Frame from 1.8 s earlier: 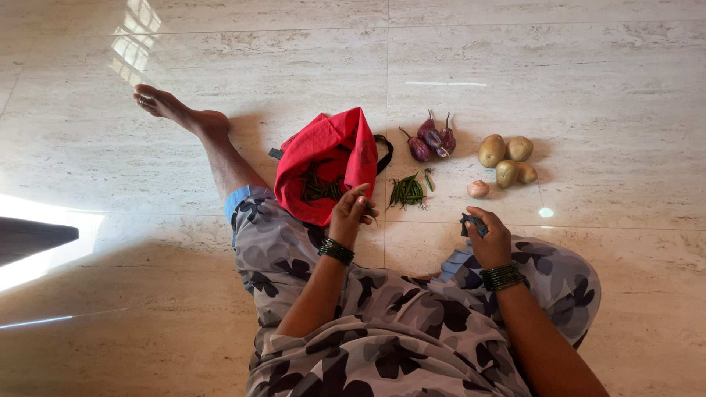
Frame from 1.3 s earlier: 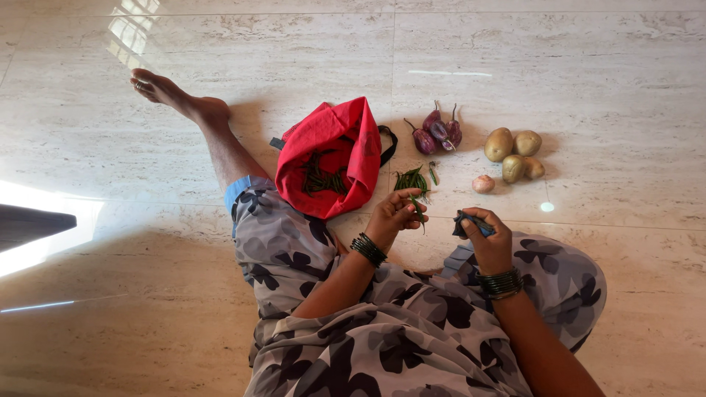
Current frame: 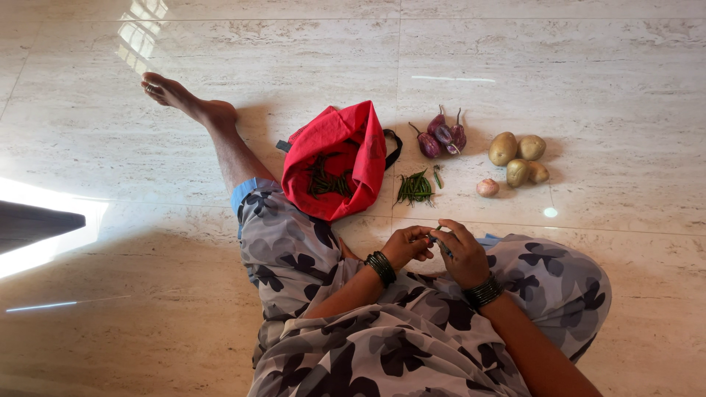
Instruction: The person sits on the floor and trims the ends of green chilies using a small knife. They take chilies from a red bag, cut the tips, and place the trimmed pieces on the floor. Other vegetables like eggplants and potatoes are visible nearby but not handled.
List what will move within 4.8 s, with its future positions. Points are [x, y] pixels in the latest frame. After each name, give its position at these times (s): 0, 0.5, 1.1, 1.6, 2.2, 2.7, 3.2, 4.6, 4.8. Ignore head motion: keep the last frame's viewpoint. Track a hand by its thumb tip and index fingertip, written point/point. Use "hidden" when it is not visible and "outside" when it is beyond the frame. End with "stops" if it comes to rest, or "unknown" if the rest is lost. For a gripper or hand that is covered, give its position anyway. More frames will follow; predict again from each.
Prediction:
small dark blue cutting tool: [442, 243] [456, 234] [460, 230] [445, 239] [440, 240] [451, 236] [454, 233] [450, 235] [456, 230]
right hand: [439, 243]/[435, 230] [453, 233]/[451, 220] [456, 230]/[454, 217] [445, 240]/[437, 225] [439, 242]/[432, 226] [449, 236]/[444, 222] [453, 232]/[449, 217] [448, 233]/[442, 218] [454, 229]/[449, 215]

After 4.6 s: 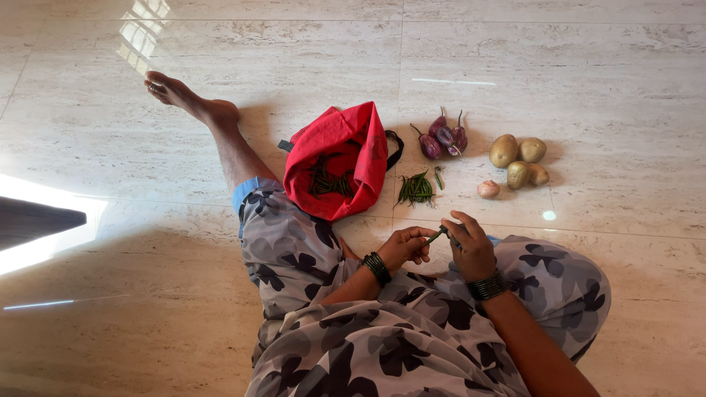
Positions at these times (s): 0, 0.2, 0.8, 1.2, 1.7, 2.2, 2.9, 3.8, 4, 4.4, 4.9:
small dark blue cutting tool: [451, 237] [457, 232] [449, 239] [456, 233] [450, 237] [438, 242] [442, 240] [453, 234] [434, 246] [451, 234] [441, 241]
right hand: [449, 234]/[443, 219] [455, 231]/[451, 217] [446, 240]/[440, 225] [453, 231]/[450, 219] [447, 235]/[442, 223] [437, 242]/[431, 228] [439, 239]/[434, 224] [448, 233]/[445, 221] [433, 243]/[429, 231] [447, 232]/[444, 220] [439, 241]/[433, 226]

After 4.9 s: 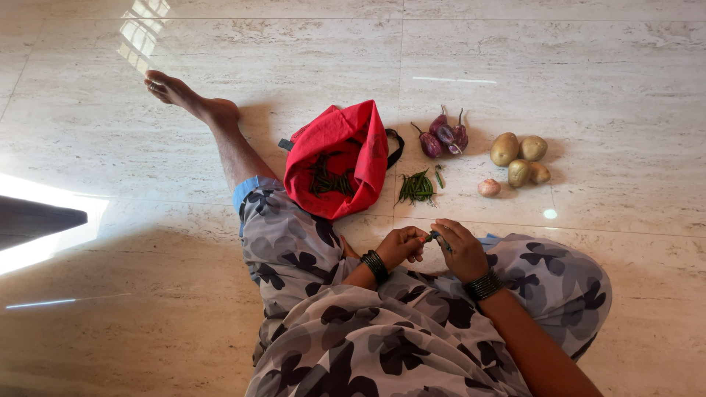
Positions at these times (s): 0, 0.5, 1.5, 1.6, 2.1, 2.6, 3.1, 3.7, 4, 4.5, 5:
small dark blue cutting tool: [441, 240] [436, 243] [466, 231] [466, 230] [467, 232] [464, 230] [468, 227] [442, 239] [439, 238] [447, 234] [447, 234]
green chili: [428, 237] [426, 235] [407, 179] hidden hidden hidden hidden hidden hidden hidden hidden
green chili: hidden hidden hidden hidden hidden hidden [339, 179] [433, 226] [429, 233] stops
left hand: [420, 239]/[426, 241] [419, 233]/[422, 238] [406, 189]/[403, 184] [401, 192]/[399, 188] [352, 185]/[354, 179] [334, 187]/[334, 182] [336, 187]/[339, 181] [424, 234]/[430, 230] [424, 237]/[428, 235] [426, 237]/[428, 225] [427, 240]/[433, 232]
right hand: [439, 240]/[433, 225] [438, 242]/[431, 227] [463, 231]/[461, 217] [464, 230]/[461, 216] [464, 232]/[461, 218] [461, 230]/[458, 216] [464, 226]/[465, 214] [437, 240]/[434, 224] [439, 237]/[432, 223] [444, 233]/[441, 220] [445, 234]/[441, 219]

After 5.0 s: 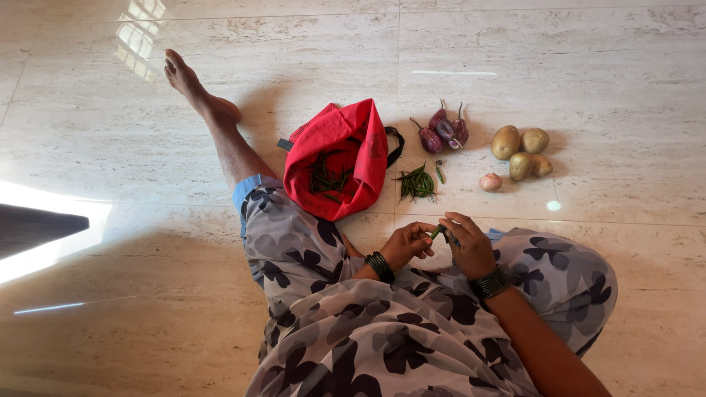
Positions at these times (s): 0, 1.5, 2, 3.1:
small dark blue cutting tool: [449, 234] [436, 243] [449, 236] [436, 240]
right hand: [447, 234]/[442, 219] [435, 242]/[430, 229] [444, 233]/[440, 221] [434, 239]/[428, 224]

